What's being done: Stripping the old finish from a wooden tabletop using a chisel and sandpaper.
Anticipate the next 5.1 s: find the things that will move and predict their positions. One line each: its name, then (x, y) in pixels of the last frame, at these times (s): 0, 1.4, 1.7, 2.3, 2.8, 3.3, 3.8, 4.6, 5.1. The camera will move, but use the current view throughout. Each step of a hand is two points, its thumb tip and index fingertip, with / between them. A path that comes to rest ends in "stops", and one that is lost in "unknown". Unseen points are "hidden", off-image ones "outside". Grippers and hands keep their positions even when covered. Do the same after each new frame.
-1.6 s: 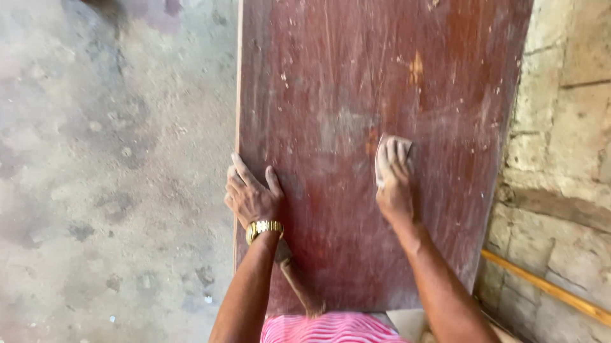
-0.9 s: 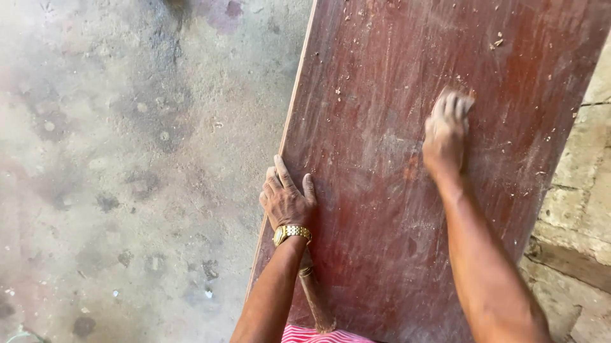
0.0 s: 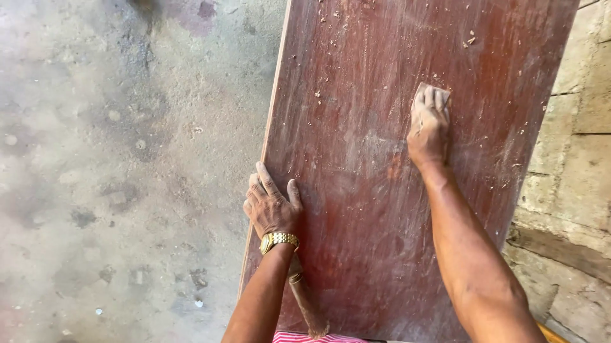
folded piece of sandpaper: (432, 100) (419, 156) (419, 156) hidden hidden hidden hidden hidden hidden
chisel with wooden handle: (299, 284) (294, 272) (332, 270) (425, 251) (423, 195) (425, 122) (410, 146) (416, 210) (415, 172)
left hand: (292, 182)/(256, 163) (283, 179)/(255, 164) (276, 168)/(263, 156) (416, 227)/(443, 201) (408, 172)/(421, 153) (382, 118)/(382, 119) (376, 120)/(385, 114) (374, 155)/(382, 145) (371, 131)/(384, 123)
right hand: (418, 110)/(420, 96) (289, 301)/(309, 283) (328, 294)/(339, 285) (417, 278)/(430, 250) (414, 253)/(440, 208) (415, 121)/(421, 119) (396, 128)/(404, 131) (393, 204)/(400, 198) (400, 174)/(410, 176)

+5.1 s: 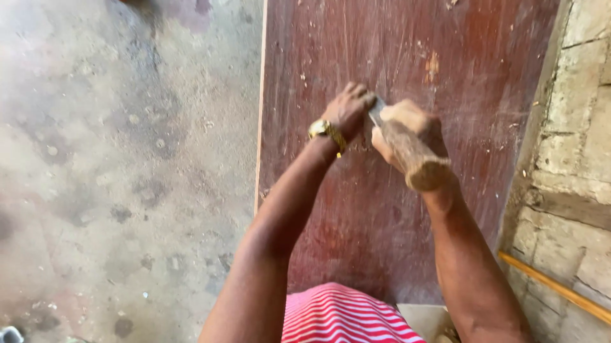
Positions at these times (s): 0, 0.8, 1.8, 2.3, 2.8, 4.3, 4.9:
chisel with wooden handle: (399, 141) (412, 124) (424, 139) (412, 202) (437, 151) (446, 157) (427, 220)
left hand: (361, 107)/(373, 97) (381, 91)/(387, 84) (387, 106)/(396, 93) (368, 162)/(382, 149) (389, 115)/(407, 105) (399, 120)/(411, 107) (373, 181)/(392, 172)
right hand: (376, 144)/(385, 144) (392, 111)/(396, 110) (408, 124)/(413, 120) (399, 174)/(403, 168) (415, 138)/(424, 136) (425, 146)/(433, 138) (407, 203)/(411, 195)

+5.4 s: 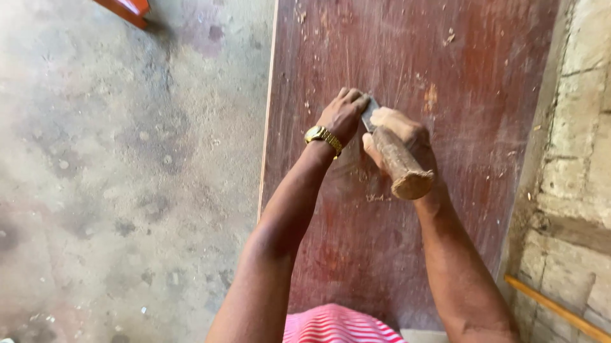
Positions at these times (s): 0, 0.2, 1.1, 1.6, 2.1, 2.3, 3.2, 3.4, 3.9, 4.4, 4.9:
chisel with wooden handle: (388, 146) (391, 165) (407, 168) (404, 233) (404, 164) (401, 186) (389, 166) (385, 218) (387, 146) (375, 232) (396, 119)
left hand: (356, 108)/(367, 94) (358, 125)/(367, 112) (378, 133)/(385, 116) (367, 185)/(377, 172) (371, 133)/(381, 112) (368, 147)/(379, 129) (358, 130)/(370, 112) (354, 165)/(364, 149) (352, 111)/(362, 94) (345, 180)/(354, 163) (357, 86)/(368, 71)
right hand: (366, 136)/(373, 124) (370, 147)/(373, 138) (382, 153)/(387, 141) (378, 213)/(381, 196) (380, 152)/(383, 140) (378, 169)/(382, 152) (369, 163)/(372, 152) (362, 198)/(364, 185) (356, 133)/(361, 123) (352, 209)/(353, 198) (369, 104)/(371, 95)

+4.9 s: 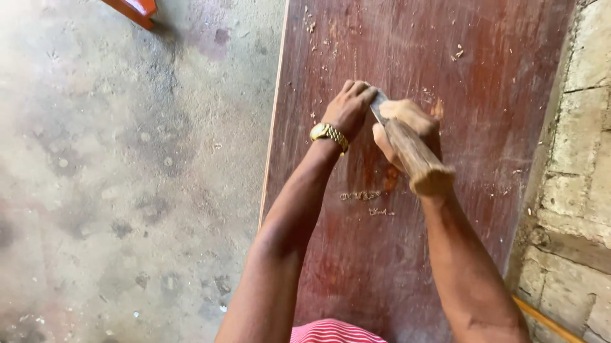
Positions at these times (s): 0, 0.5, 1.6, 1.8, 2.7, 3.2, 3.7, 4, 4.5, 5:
chisel with wooden handle: (403, 140) (395, 160) (435, 144) (426, 190) (420, 190) (415, 269) (428, 191) (421, 249) outside outside
left hand: (363, 104)/(375, 89) (360, 127)/(370, 112) (394, 116)/(406, 101) (399, 167)/(402, 135) (392, 154)/(398, 141) (373, 215)/(384, 204) (395, 153)/(405, 137) (388, 200)/(400, 187) (366, 302)/(381, 294) (348, 331)/(339, 296)
right hand: (378, 126)/(380, 117) (373, 130)/(377, 125) (413, 131)/(418, 119) (407, 173)/(410, 163) (398, 191)/(402, 182) (394, 259)/(404, 249) (411, 189)/(415, 183) (406, 252)/(412, 241) outside outside

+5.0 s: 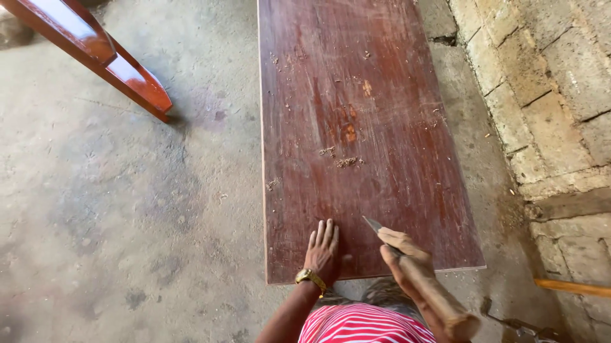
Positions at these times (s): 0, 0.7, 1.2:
chisel with wooden handle: (412, 271) (524, 199) (482, 136)
left hand: (350, 251)/(334, 222) (380, 167)/(361, 149) (444, 129)/(444, 113)
right hand: (383, 249)/(382, 235) (486, 175)/(481, 170) (465, 115)/(462, 111)

